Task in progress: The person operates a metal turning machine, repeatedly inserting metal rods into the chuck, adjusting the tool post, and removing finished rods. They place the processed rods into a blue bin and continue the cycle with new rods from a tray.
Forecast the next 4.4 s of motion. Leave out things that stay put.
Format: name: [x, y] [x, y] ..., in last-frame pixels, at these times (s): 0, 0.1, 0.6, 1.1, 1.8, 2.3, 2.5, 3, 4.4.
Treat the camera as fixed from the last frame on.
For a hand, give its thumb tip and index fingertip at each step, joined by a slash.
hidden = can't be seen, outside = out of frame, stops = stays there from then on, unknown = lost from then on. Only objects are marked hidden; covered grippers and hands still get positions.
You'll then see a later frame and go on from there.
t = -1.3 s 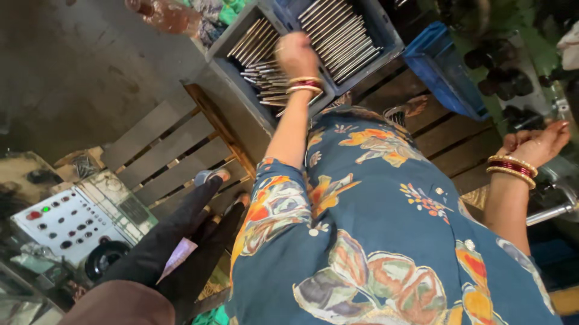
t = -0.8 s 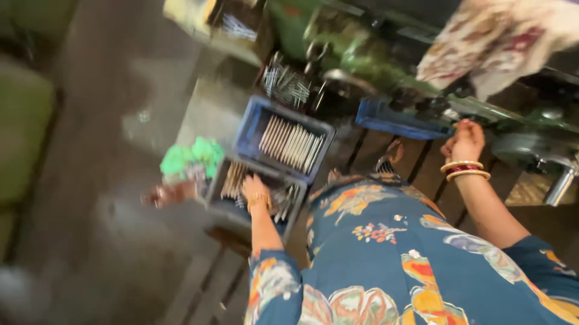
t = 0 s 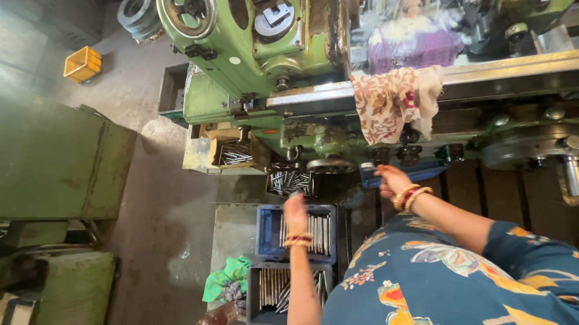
steel rod: hidden [331, 179] [352, 201] [348, 185] [320, 211] [302, 215] [296, 227] [301, 220] [307, 219]
round metal clamp collar: [367, 167] [353, 169] [350, 171] [349, 178] [355, 222] [302, 222] [294, 234] [300, 227] [307, 226]
left hand: [297, 199]/[300, 195] [331, 184]/[327, 174] [353, 178]/[346, 165] [352, 182]/[343, 173] [363, 206]/[351, 213] [310, 207]/[304, 223] [301, 218]/[296, 235] [306, 212]/[300, 228] [313, 213]/[305, 228]
right hand: [381, 169]/[380, 173] [367, 171]/[366, 177] [361, 175]/[359, 183] [357, 173]/[360, 183] [358, 211]/[372, 223] [439, 182]/[443, 181] [491, 205]/[494, 202] [443, 175]/[444, 176] [452, 190]/[453, 188]

